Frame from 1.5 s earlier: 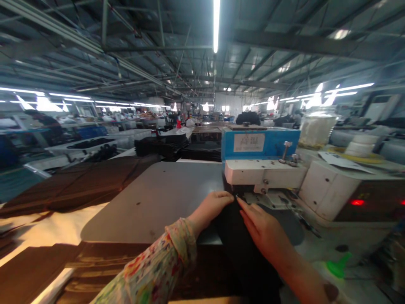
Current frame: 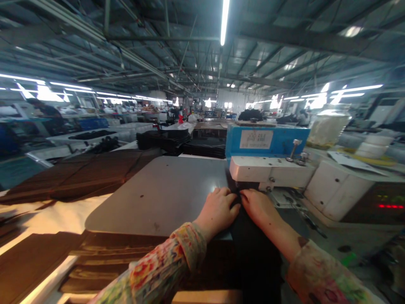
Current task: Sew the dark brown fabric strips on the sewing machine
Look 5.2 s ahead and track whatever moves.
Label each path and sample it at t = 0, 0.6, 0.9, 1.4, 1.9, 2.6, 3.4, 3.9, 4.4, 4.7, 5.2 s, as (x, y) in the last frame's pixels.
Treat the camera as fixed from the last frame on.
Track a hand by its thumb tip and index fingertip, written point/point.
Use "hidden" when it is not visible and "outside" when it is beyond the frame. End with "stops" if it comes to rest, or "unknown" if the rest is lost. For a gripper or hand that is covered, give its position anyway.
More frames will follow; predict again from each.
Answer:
dark fabric strip: (254, 252) (254, 248) (253, 245) (250, 241) (250, 237) (248, 232) (245, 224) (241, 215) (236, 191) (225, 178) (216, 169)
left hand: (240, 205)/(239, 201) (240, 205)/(239, 201) (241, 206)/(239, 201) (241, 206)/(240, 200) (241, 205)/(240, 201) (240, 205)/(240, 200) (240, 205)/(239, 201) (241, 206)/(240, 200) (242, 208)/(240, 200) (235, 201)/(238, 197) (223, 186)/(227, 186)

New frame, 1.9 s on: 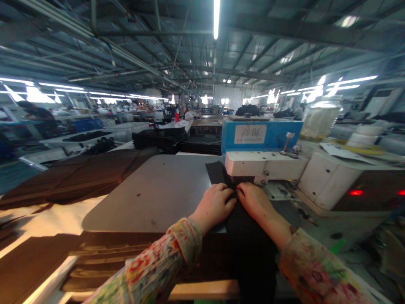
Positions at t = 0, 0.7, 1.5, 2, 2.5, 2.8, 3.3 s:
dark fabric strip: (246, 230) (244, 225) (241, 218) (237, 209) (232, 186) (221, 173) (212, 165)
left hand: (236, 200)/(236, 195) (236, 200)/(236, 194) (236, 199)/(235, 195) (236, 200)/(236, 195) (237, 202)/(235, 195) (231, 196)/(234, 192) (219, 182)/(223, 181)

